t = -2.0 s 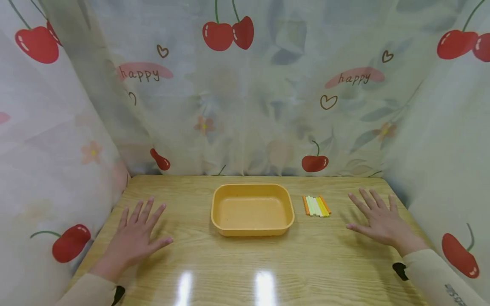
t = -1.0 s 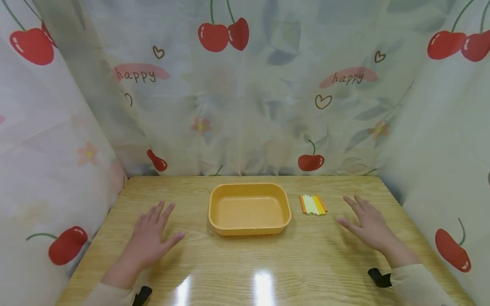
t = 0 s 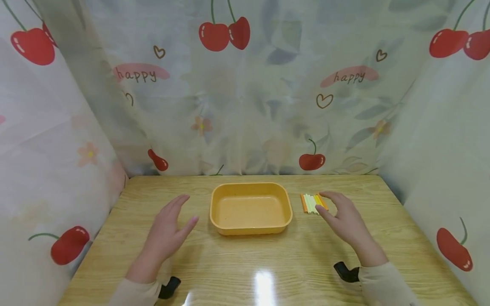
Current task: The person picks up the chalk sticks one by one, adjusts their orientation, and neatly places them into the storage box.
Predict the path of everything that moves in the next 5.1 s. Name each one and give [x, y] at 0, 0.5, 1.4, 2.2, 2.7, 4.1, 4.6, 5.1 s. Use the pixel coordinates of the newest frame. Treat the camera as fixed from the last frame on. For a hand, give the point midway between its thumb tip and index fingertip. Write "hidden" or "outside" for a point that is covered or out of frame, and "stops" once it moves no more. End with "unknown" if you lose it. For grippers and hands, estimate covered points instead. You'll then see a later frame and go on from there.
left hand: [196, 203] [206, 195] [221, 204] [221, 210] stops
right hand: [315, 198] [300, 195] [278, 205] [280, 209] unknown

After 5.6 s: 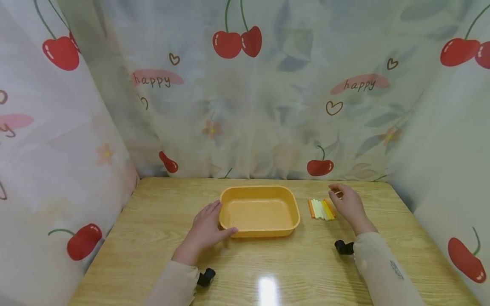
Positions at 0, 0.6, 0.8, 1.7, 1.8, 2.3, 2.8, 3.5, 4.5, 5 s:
orange chalk stick: [332, 208] [332, 208] [333, 209] [333, 209] [334, 209] [339, 210] [337, 205] [321, 195] [277, 186] [254, 191]
right hand: [326, 187] [326, 195] [325, 197] [326, 203] [327, 203] [330, 201] [327, 194] [313, 184] [272, 177] [251, 181]

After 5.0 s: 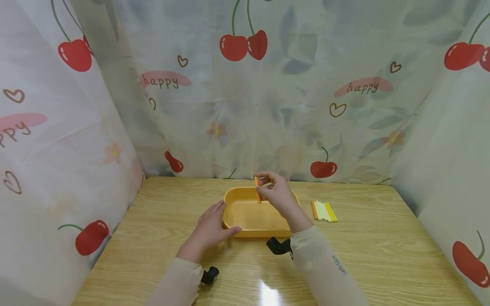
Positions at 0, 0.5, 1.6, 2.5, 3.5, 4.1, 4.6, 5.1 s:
orange chalk stick: [258, 190] [248, 199] [241, 214] stops
right hand: [255, 181] [247, 189] [241, 205] [240, 209] [250, 194] [260, 191] [283, 192] [307, 191]

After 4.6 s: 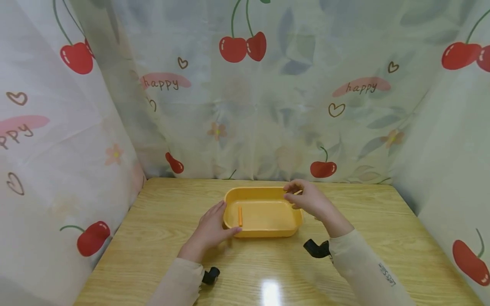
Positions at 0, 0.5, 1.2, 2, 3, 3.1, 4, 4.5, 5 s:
right hand: [282, 191] [307, 191] [321, 186] [325, 189] [326, 202] [326, 202] [328, 207] [333, 202] [330, 195]

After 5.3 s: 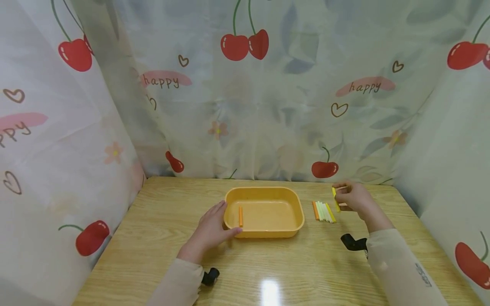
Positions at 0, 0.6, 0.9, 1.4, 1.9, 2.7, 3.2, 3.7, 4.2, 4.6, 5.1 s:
yellow chalk stick: [336, 200] [322, 192] [312, 190] [292, 188] [272, 193] [251, 207] [248, 214] stops
right hand: [329, 190] [316, 183] [308, 180] [288, 180] [270, 184] [250, 199] [247, 206] [246, 208] [247, 206] [250, 201] [257, 199]

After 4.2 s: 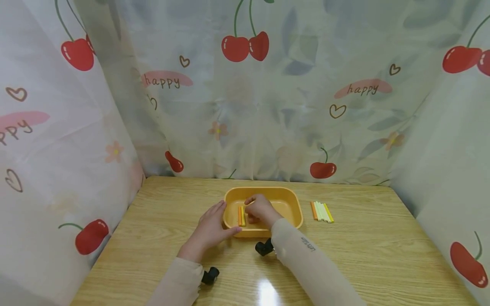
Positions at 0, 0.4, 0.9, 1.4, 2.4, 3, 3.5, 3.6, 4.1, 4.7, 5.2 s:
right hand: [246, 206] [249, 201] [256, 199] [266, 197] [296, 198] [313, 201] [322, 199] [323, 199] [324, 201] [322, 204] [324, 206]

